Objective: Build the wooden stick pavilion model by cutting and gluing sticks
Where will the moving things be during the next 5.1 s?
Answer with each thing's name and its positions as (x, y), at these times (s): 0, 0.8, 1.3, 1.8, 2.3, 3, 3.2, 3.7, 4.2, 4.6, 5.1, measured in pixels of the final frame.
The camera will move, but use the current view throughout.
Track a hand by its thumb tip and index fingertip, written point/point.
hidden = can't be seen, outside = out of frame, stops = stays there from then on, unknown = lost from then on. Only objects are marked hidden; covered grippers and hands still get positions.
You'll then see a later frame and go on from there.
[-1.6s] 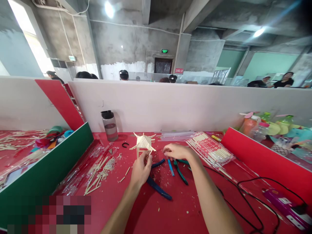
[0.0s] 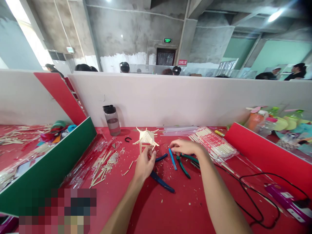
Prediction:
light blue pen: (173, 159) (173, 159) (173, 159) (173, 159) (173, 159) (173, 158) (171, 158) (172, 160) (173, 152) (175, 145) (170, 148)
green-handled pliers: (185, 163) (185, 163) (185, 163) (185, 163) (185, 163) (185, 163) (183, 163) (183, 165) (193, 160) stops
right hand: (172, 150)/(170, 150) (176, 148)/(173, 147) (175, 149)/(173, 148) (175, 149)/(173, 149) (177, 148)/(175, 146) (174, 165)/(177, 149) (176, 167)/(178, 151) (177, 159)/(178, 151) (174, 156)/(173, 148) (175, 146)/(171, 147) (169, 147)/(165, 147)

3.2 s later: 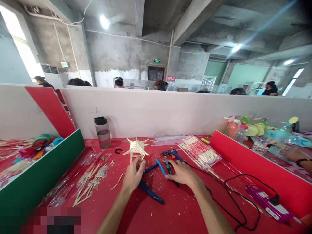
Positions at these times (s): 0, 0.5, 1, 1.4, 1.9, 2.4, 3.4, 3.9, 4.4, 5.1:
light blue pen: (161, 168) (163, 170) (164, 162) (164, 154) (159, 157) (161, 156) (156, 165) stops
green-handled pliers: (170, 170) (172, 173) (181, 168) stops
right hand: (167, 177)/(168, 160) (168, 169)/(168, 160) (165, 165)/(163, 157) (164, 154)/(161, 156) (159, 156)/(155, 156) (159, 156)/(158, 158) (153, 165)/(148, 159) stops

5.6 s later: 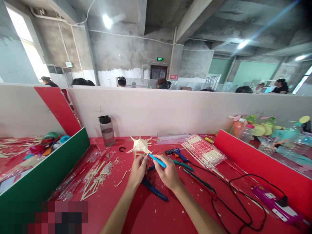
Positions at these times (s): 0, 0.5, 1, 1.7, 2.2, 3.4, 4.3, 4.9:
light blue pen: (158, 161) (158, 161) (159, 161) (163, 171) (162, 178) hidden hidden hidden
dark blue cutting shears: (150, 186) (150, 186) (150, 186) (150, 186) (150, 186) (148, 179) (148, 174) (146, 175)
short wooden stick: (146, 155) (147, 155) (146, 156) (146, 155) (146, 155) (146, 156) (144, 156) (131, 151)
left hand: (148, 156)/(149, 161) (148, 156)/(149, 161) (148, 156)/(148, 162) (147, 156)/(148, 161) (148, 155)/(148, 161) (148, 156)/(148, 161) (143, 157)/(143, 164) (131, 152)/(133, 157)
right hand: (156, 161)/(152, 157) (155, 161)/(152, 157) (156, 161)/(153, 157) (164, 172)/(156, 167) (164, 179)/(156, 178) (146, 185)/(147, 172) (148, 181)/(146, 165) (150, 183)/(146, 164)

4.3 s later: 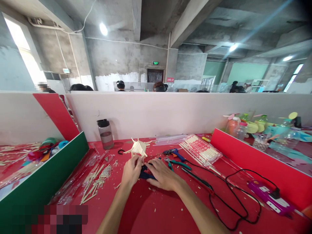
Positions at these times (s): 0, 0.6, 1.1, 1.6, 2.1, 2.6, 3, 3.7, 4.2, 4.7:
dark blue cutting shears: (146, 174) (144, 174) (143, 173) (137, 179) (136, 183) (133, 182) (146, 169) (154, 170) stops
short wooden stick: (142, 157) (129, 152) (124, 154) (118, 156) (116, 155) (118, 155) (119, 154) (138, 164) (140, 164) (140, 164)
left hand: (141, 158)/(142, 165) (130, 153)/(131, 158) (124, 157)/(128, 161) (118, 159)/(124, 159) (117, 158)/(123, 160) unknown
right hand: (147, 181)/(144, 166) (149, 183)/(145, 165) (146, 184)/(141, 164) (137, 186)/(133, 169) (134, 189)/(131, 170) (130, 201)/(132, 172) (150, 177)/(146, 165) (159, 178)/(153, 171) (160, 179)/(156, 174) (161, 178)/(157, 175)

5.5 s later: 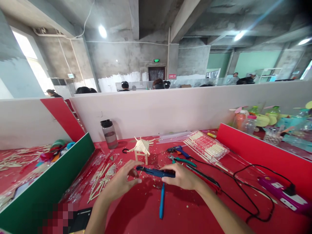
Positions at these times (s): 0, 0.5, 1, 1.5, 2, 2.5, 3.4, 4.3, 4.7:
left hand: (140, 178)/(143, 165) (139, 180)/(145, 173) (140, 181)/(146, 176) (141, 178)/(145, 172) (142, 180)/(145, 173) (142, 177)/(145, 170) (144, 167)/(142, 175) stops
right hand: (163, 180)/(160, 176) (162, 180)/(158, 175) (158, 177)/(162, 179) (158, 171)/(164, 177) (160, 172)/(164, 176) (158, 168)/(163, 174) (159, 165)/(164, 171) (157, 169)/(162, 172) (156, 170)/(161, 173)

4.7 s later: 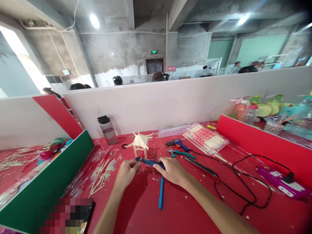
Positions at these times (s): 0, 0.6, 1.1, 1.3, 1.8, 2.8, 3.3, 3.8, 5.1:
dark blue cutting shears: (153, 163) (152, 163) (151, 163) (151, 163) (152, 162) (151, 164) (156, 163) (151, 168) (152, 169)
left hand: (142, 162)/(141, 170) (139, 162)/(141, 167) (137, 163)/(139, 165) (137, 162)/(139, 163) (138, 162)/(140, 166) (139, 165)/(140, 170) (134, 177)/(131, 181) (129, 173)/(133, 172) (145, 162)/(146, 165)
right hand: (155, 163)/(160, 166) (155, 162)/(160, 168) (154, 163)/(159, 169) (154, 163)/(159, 169) (155, 163)/(161, 168) (156, 161)/(162, 169) (161, 160)/(167, 166) (152, 168)/(158, 164) (149, 173)/(150, 165)

